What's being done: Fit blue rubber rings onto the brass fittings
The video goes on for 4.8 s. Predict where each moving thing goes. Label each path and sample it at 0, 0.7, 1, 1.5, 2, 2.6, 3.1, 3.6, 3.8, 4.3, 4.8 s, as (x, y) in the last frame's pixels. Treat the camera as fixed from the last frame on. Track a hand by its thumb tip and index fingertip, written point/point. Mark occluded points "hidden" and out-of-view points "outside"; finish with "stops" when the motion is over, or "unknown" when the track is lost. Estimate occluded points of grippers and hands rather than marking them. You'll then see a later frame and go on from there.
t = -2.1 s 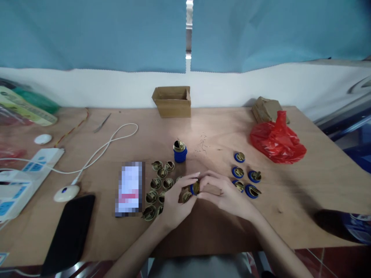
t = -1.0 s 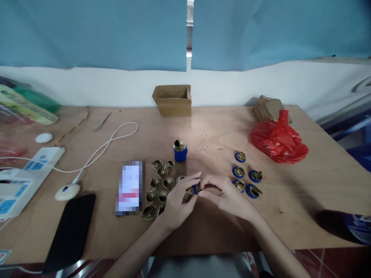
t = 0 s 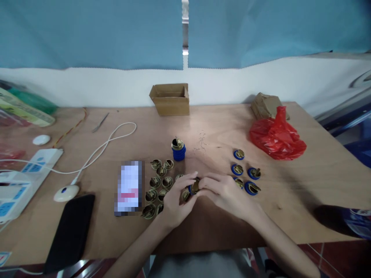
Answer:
brass fitting: (195, 185) (195, 186) (195, 187) (194, 188) (199, 185) (212, 185) (230, 160) stops
blue rubber ring: (192, 188) (191, 188) (191, 188) (191, 188) (198, 186) (211, 187) (229, 162) stops
brass fitting: (177, 144) (177, 144) (177, 144) (177, 144) (177, 144) (177, 144) (177, 144) (177, 144) (177, 144) (178, 142) (179, 168)
left hand: (197, 191)/(194, 182) (191, 193)/(190, 189) (191, 194)/(193, 190) (199, 193)/(190, 180) (203, 191)/(196, 176) (208, 199)/(207, 179) (206, 197)/(208, 188) (193, 186)/(194, 178) (182, 178)/(182, 171) (179, 175)/(178, 168) (183, 174)/(180, 157)
right hand: (199, 189)/(198, 193) (201, 189)/(195, 194) (200, 192)/(193, 194) (192, 186)/(201, 182) (201, 179)/(202, 171) (213, 183)/(212, 188) (234, 158)/(234, 160) (230, 158)/(232, 158) (212, 161)/(213, 161) (175, 146)/(172, 139) (185, 173)/(180, 162)

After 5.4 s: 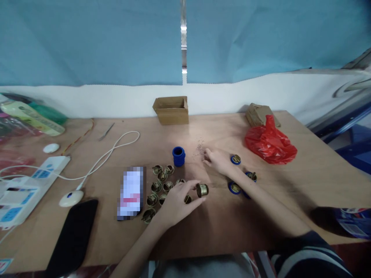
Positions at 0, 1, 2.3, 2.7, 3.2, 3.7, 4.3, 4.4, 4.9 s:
brass fitting: (202, 190) (203, 191) (201, 188) (191, 176) (185, 181) (191, 193) (189, 181) (191, 181) (195, 186)
small thin metal pin: hidden hidden hidden (200, 159) (203, 178) (205, 176) (203, 184) (203, 187) (200, 182)
left hand: (201, 197)/(201, 183) (203, 198)/(202, 184) (199, 194)/(200, 181) (193, 184)/(188, 172) (191, 183)/(188, 175) (198, 196)/(200, 186) (189, 183)/(192, 173) (190, 184)/(193, 174) (194, 188)/(196, 180)
right hand: (206, 160)/(204, 156) (202, 159)/(201, 154) (202, 159)/(198, 156) (201, 161)/(202, 165) (206, 169)/(204, 179) (208, 164)/(206, 172) (206, 182)/(206, 182) (204, 185)/(205, 185) (200, 180)/(204, 187)

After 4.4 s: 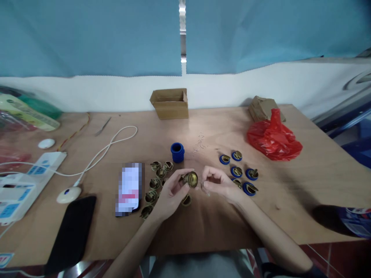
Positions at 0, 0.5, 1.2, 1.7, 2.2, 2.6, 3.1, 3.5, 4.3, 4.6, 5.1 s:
brass fitting: (191, 179) (195, 184) (192, 182) (191, 187) (190, 192) (191, 185) (189, 182) (193, 183) (197, 190) (196, 188) (188, 178)
left hand: (190, 183)/(192, 172) (194, 186)/(196, 178) (191, 184)/(191, 178) (187, 190)/(191, 181) (185, 196)/(187, 194) (186, 188)/(190, 181) (183, 182)/(187, 176) (193, 187)/(191, 171) (198, 193)/(202, 182) (197, 191)/(198, 184) (195, 185)/(189, 173)
right hand: (204, 185)/(205, 184) (200, 179)/(204, 185) (198, 187)/(201, 186) (196, 193)/(197, 199) (195, 199)/(195, 207) (193, 193)/(199, 186) (194, 197)/(191, 193) (207, 185)/(204, 178) (201, 189)/(200, 190) (200, 168)/(198, 168) (177, 149)/(175, 138)

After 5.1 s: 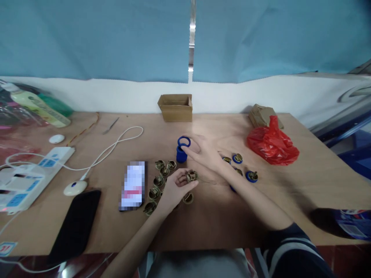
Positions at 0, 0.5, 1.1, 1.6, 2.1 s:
brass fitting: (191, 176) (196, 177) (197, 178) stops
blue rubber ring: (184, 141) (198, 176) stops
right hand: (183, 147)/(181, 137) (198, 184)/(197, 171) (202, 183)/(203, 167) (203, 182)/(200, 173) (204, 181)/(204, 172)

